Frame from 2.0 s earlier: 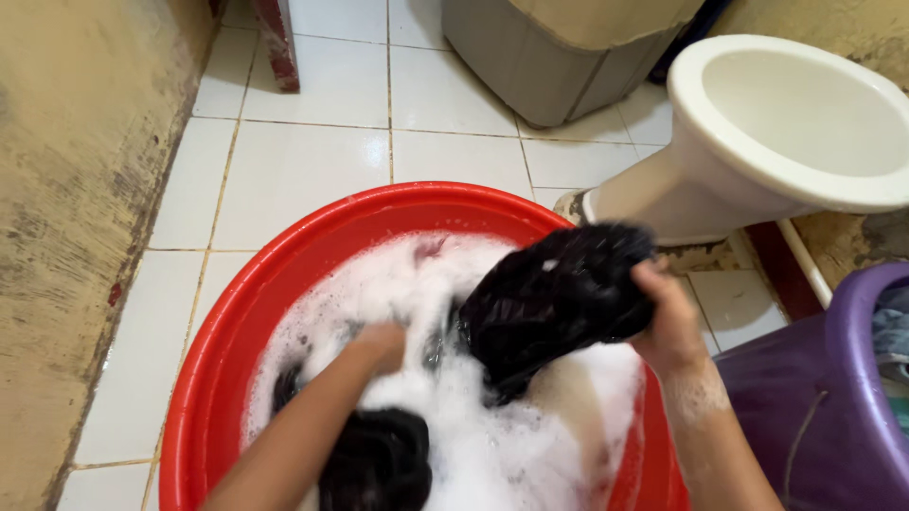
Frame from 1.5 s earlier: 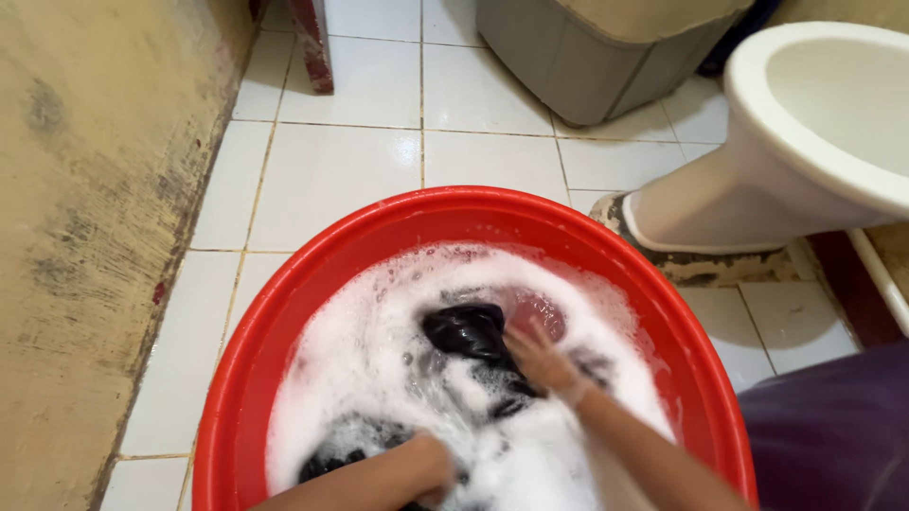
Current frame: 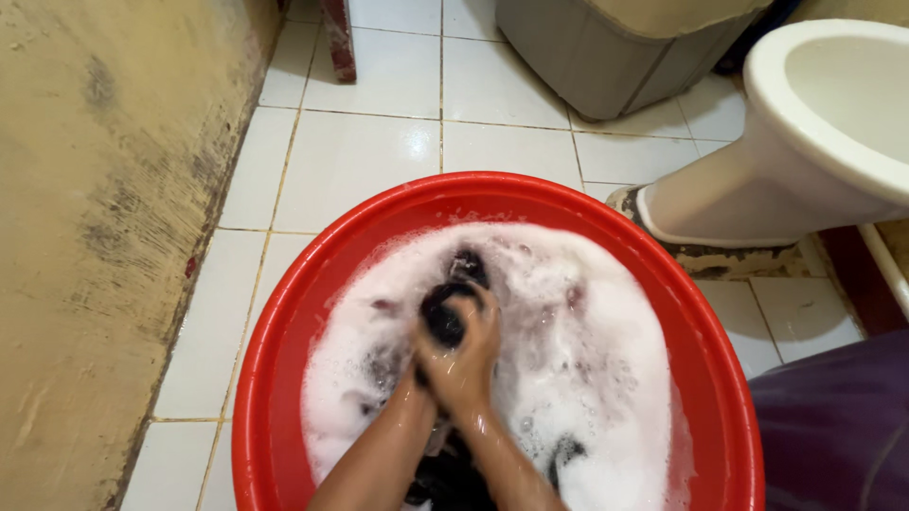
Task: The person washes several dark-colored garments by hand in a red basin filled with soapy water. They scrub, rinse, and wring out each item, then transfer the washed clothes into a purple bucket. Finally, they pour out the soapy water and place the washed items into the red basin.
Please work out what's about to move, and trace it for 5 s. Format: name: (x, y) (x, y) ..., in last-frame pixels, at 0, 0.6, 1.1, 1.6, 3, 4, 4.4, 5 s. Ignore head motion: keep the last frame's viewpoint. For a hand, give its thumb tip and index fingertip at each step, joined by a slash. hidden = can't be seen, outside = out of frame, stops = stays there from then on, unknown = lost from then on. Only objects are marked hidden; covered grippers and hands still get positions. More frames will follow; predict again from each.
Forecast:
small black garment: (450, 305) (503, 315) (496, 310) (486, 278) (465, 277) (474, 340) (485, 327) (577, 274)
left hand: (446, 299)/(469, 295) (477, 348)/(481, 298) (443, 292)/(458, 290) (470, 265)/(494, 266) (433, 254)/(476, 240) (441, 338)/(418, 307) (466, 364)/(450, 314) (590, 296)/(584, 257)
right hand: (421, 331)/(447, 306) (522, 377)/(527, 347) (505, 342)/(502, 309) (463, 277)/(485, 261) (435, 321)/(471, 257) (494, 369)/(491, 334) (481, 371)/(484, 333) (628, 281)/(627, 258)

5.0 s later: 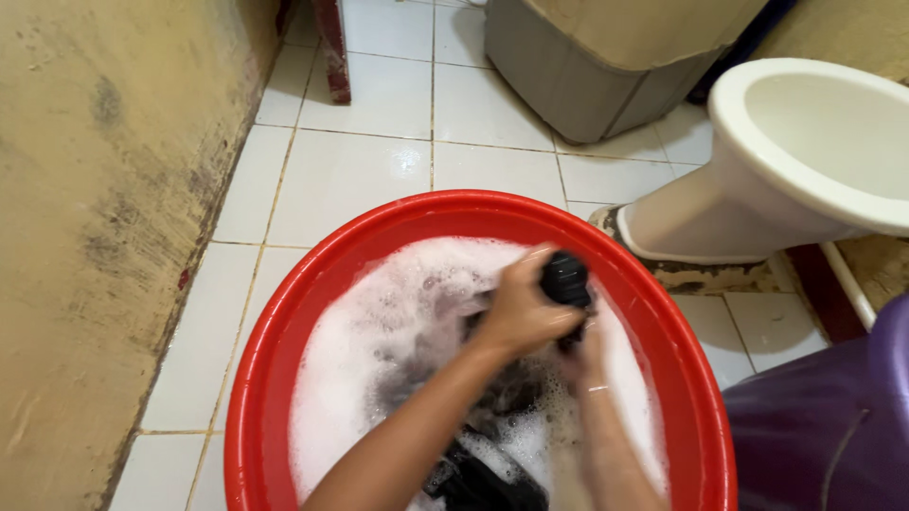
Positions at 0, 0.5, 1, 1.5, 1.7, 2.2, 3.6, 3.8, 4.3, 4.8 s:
small black garment: (560, 288) (553, 335) (597, 253) (678, 288) (654, 340) (769, 263) hidden hidden hidden hidden
large black garment: (480, 477) (480, 477) (480, 477) (480, 477) (480, 477) (480, 477) (480, 477) (473, 488) (466, 375) (455, 386)
left hand: (570, 308)/(565, 272) (540, 388)/(509, 328) (587, 254)/(600, 213) (724, 375)/(731, 371) (670, 410)/(660, 406) (846, 242)/(875, 246) (443, 355)/(423, 328) (429, 406)/(401, 390) (461, 277)/(449, 273) (468, 400)/(458, 369)
right hand: (608, 295)/(608, 274) (630, 320)/(583, 292) (639, 221)/(607, 216) (639, 246)/(615, 257) (622, 277)/(607, 291) (735, 221)/(688, 218) (593, 328)/(576, 344) (564, 339)/(551, 348) (597, 341)/(589, 345) (509, 410)/(514, 389)

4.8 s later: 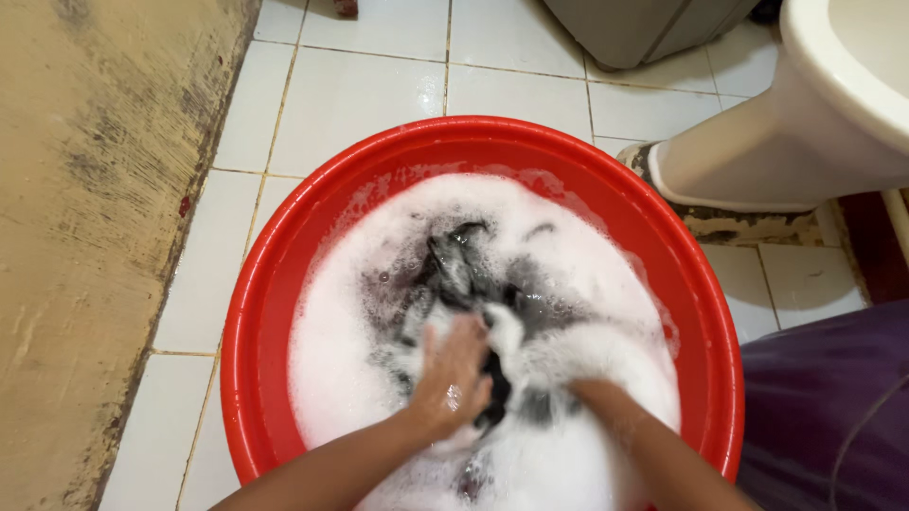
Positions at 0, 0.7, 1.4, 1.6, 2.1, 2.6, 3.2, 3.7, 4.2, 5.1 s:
large black garment: (462, 326) (459, 349) (434, 342) (436, 345) (448, 340) (478, 337) (465, 331) (448, 287) (466, 318) (481, 347)
left hand: (474, 341)/(465, 310) (424, 414)/(421, 401) (452, 314)/(444, 286) (415, 276)/(390, 255) (460, 313)/(439, 250) (474, 336)/(468, 302) (460, 355)/(446, 309) (449, 297)/(427, 231) (465, 372)/(448, 341) (496, 395)/(474, 383)
right hand: (515, 353)/(521, 333) (568, 301)/(588, 287) (525, 248)/(530, 235) (517, 284)/(519, 274) (498, 296)/(502, 297) (444, 298)/(463, 281) (454, 313)/(470, 303) (503, 234)/(519, 213) (439, 339)/(455, 317) (478, 323)/(487, 311)

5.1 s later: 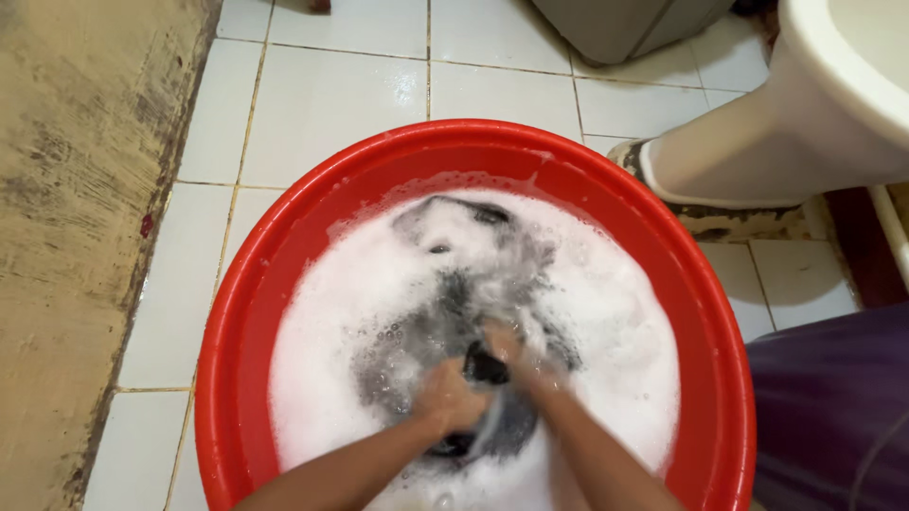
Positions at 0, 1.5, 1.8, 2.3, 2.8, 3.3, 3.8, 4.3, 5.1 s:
large black garment: (480, 369) (459, 364) (424, 399) (437, 432) (418, 449) stops
blue-gray garment with elastic waistband: hidden hidden hidden (532, 317) (550, 300) (492, 312) (457, 275) (503, 262) (502, 307)
left hand: (495, 409)/(470, 395) (446, 374)/(429, 354) (411, 400)/(398, 370) (482, 386)/(476, 337) (484, 386)/(473, 361) (475, 313)/(465, 309) (465, 240)/(489, 253) (476, 237)/(440, 206) (491, 321)/(472, 307)
right hand: (472, 333)/(481, 320) (452, 336)/(466, 322) (513, 310)/(523, 289) (556, 273)/(544, 273) (613, 266)/(619, 262) (502, 362)/(507, 347) (407, 320)/(433, 281) (546, 261)/(552, 241) (510, 353)/(519, 329)

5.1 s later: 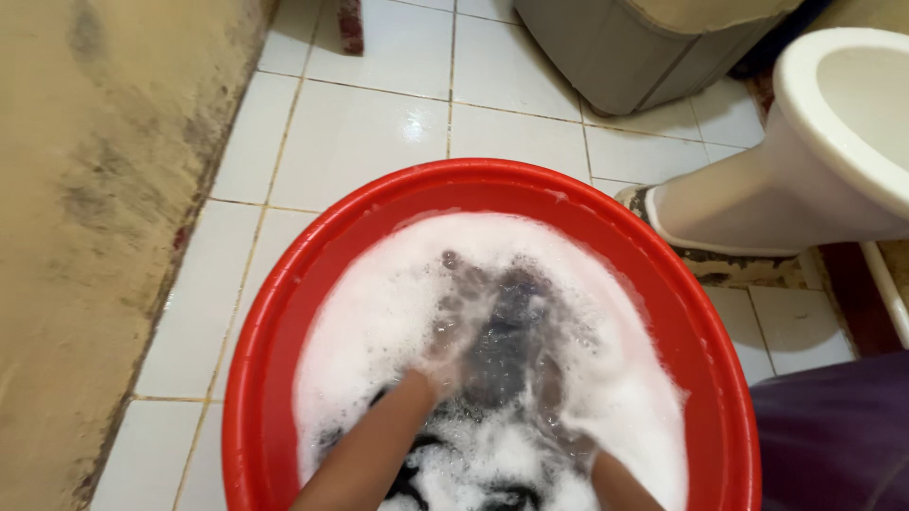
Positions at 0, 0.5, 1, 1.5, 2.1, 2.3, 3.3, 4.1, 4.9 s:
blue-gray garment with elastic waistband: (503, 341) (483, 307) (519, 308) (521, 298) (508, 339) (522, 326) (512, 332) (502, 308) (505, 298)
left hand: (493, 354)/(474, 339) (474, 268)/(508, 276) (488, 251)/(484, 278) (488, 369)/(497, 337) (487, 337)/(485, 327) (490, 314)/(483, 297) (475, 333)/(487, 303) (503, 321)/(516, 293) (482, 280)/(474, 302)
right hand: (509, 387)/(518, 363) (486, 339)/(511, 289) (570, 277)/(552, 281) (496, 357)/(495, 346) (540, 314)/(537, 303) (575, 311)/(573, 279) (552, 308)/(530, 303) (548, 280)/(528, 273) (573, 308)/(585, 301)

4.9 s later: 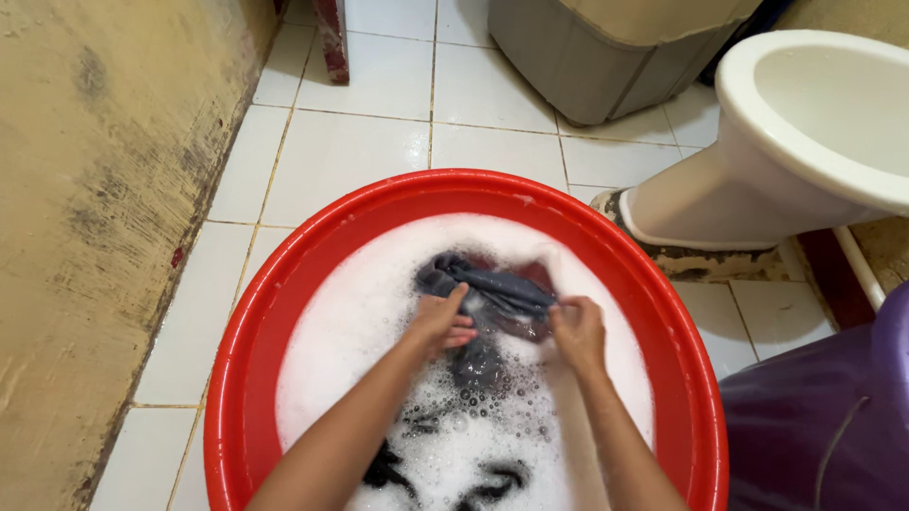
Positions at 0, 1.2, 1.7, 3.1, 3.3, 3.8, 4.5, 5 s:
blue-gray garment with elastic waistband: (486, 301) (465, 317) (510, 321) (469, 310) (481, 315) (474, 306) (473, 298) (468, 307)
left hand: (460, 284)/(457, 307) (418, 256)/(472, 265) (482, 277)/(520, 291) (467, 344)/(465, 336) (471, 319)/(476, 326) (442, 323)/(452, 308) (464, 341)/(471, 318) (401, 291)/(427, 275)
right hand: (552, 308)/(564, 300) (541, 286)/(540, 286) (498, 300)/(488, 297) (501, 361)/(489, 342) (509, 339)/(495, 320) (519, 313)/(511, 317) (503, 341)/(511, 329) (531, 285)/(494, 262)

